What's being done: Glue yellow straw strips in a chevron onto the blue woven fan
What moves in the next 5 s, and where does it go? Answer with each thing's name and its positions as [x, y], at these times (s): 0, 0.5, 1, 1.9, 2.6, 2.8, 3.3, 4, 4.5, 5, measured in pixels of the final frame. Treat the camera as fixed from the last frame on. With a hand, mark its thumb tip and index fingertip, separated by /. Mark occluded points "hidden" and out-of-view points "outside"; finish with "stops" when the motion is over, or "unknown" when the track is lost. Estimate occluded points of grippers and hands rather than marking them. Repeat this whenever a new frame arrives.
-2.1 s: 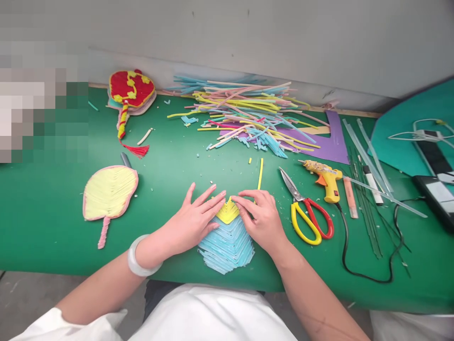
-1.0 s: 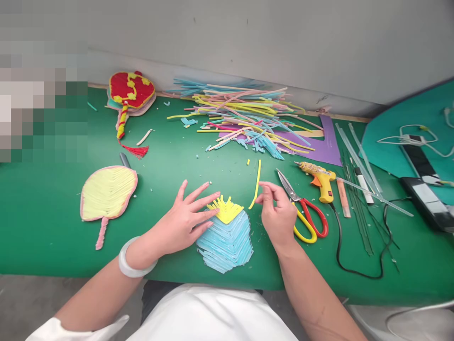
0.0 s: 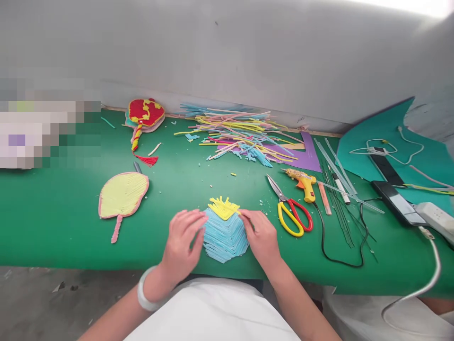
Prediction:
yellow straw strip: [224, 215] [223, 221] [226, 223] [228, 224] [228, 225] [227, 225] [229, 227] [231, 226] [234, 223] [234, 223]
left hand: [201, 228]/[211, 218] [222, 245]/[222, 223] [224, 248]/[225, 222] [224, 247]/[222, 220] [224, 247]/[224, 221] [225, 249]/[224, 222] [225, 248]/[225, 224] stops
right hand: [243, 216]/[237, 212] [235, 232]/[231, 232] [236, 233]/[232, 230] [235, 231]/[234, 235] [235, 231]/[234, 236] [235, 231]/[234, 236] [235, 232]/[234, 235] [240, 234]/[237, 229] [250, 222]/[248, 223] [250, 220]/[248, 222]

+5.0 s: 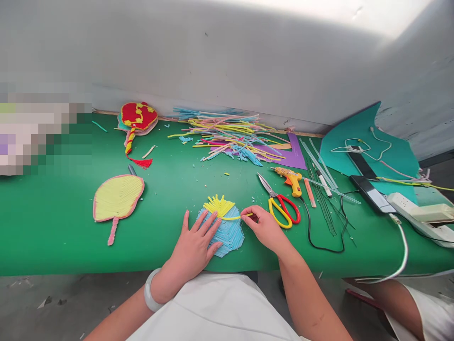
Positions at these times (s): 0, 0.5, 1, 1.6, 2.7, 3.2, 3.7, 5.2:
yellow straw strip: [228, 219] [227, 216] [226, 214] [227, 214] [227, 215] [230, 216] [234, 201] [227, 206]
left hand: [222, 242]/[223, 221] [223, 242]/[223, 221] [223, 242]/[223, 221] [224, 241]/[223, 221] [221, 241]/[224, 220] [206, 224]/[207, 224] [232, 203]/[227, 198] [225, 202]/[223, 207]
right hand: [243, 215]/[242, 217] [242, 205]/[240, 206] [238, 199]/[236, 197] [238, 200]/[236, 198] [238, 200]/[236, 197] [246, 193]/[246, 191] [257, 187]/[257, 186] [234, 201]/[229, 205]

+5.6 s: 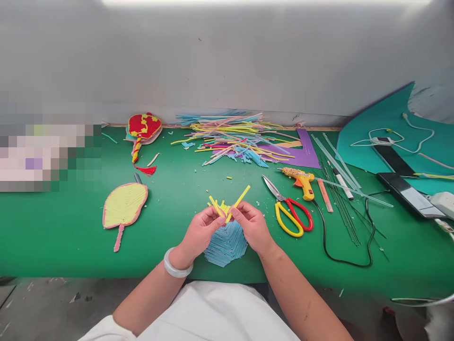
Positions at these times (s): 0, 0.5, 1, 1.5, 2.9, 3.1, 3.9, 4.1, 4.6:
yellow straw strip: [228, 219] [229, 221] [228, 214] [231, 211] [232, 222] [231, 220] [224, 225] stops
left hand: [225, 216]/[224, 220] [227, 218]/[225, 223] [226, 214]/[225, 219] [229, 217]/[227, 221] [232, 223]/[226, 229] [231, 221]/[226, 227] [197, 219]/[196, 226] [206, 231]/[207, 233] [218, 240]/[219, 222]
right hand: [232, 209]/[231, 216] [232, 210]/[232, 218] [230, 208]/[231, 212] [234, 205]/[237, 210] [250, 200]/[249, 204] [267, 190]/[260, 193] [227, 218]/[230, 226] [224, 220]/[226, 227] [224, 219]/[227, 224]

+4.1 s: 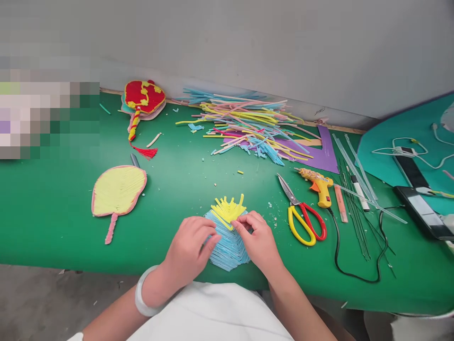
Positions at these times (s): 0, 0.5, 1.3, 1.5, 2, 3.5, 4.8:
left hand: [216, 235]/[217, 237] [227, 243]/[229, 223] [227, 243]/[229, 223] [228, 244]/[234, 227] [228, 244]/[234, 226] [228, 243]/[226, 222] [229, 244]/[230, 224]
right hand: [234, 221]/[235, 228] [233, 219]/[235, 225] [250, 208]/[251, 214] [251, 208]/[251, 212] [251, 204]/[249, 197] [250, 209]/[250, 209] [249, 204]/[250, 203]

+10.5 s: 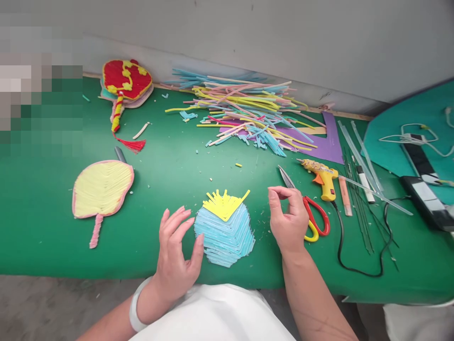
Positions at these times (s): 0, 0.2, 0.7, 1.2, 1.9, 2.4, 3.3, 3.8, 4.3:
yellow straw strip: [227, 220] [227, 220] [225, 219] [224, 218] [232, 211] [228, 218] [227, 220] [228, 222] [228, 224]
left hand: [198, 234]/[198, 219] [200, 234]/[205, 226] [222, 251]/[227, 237] [223, 251]/[227, 237] [233, 253]/[232, 223] [222, 244]/[224, 216] [198, 226]/[201, 204] [219, 249]/[229, 229] [221, 251]/[228, 232]
right hand: [273, 193]/[270, 192] [265, 195]/[262, 195] [228, 220]/[226, 211] [226, 219]/[225, 211] [279, 192]/[274, 192] [257, 188]/[253, 190] [247, 190]/[246, 199] [247, 194]/[249, 205] [245, 195]/[247, 204]

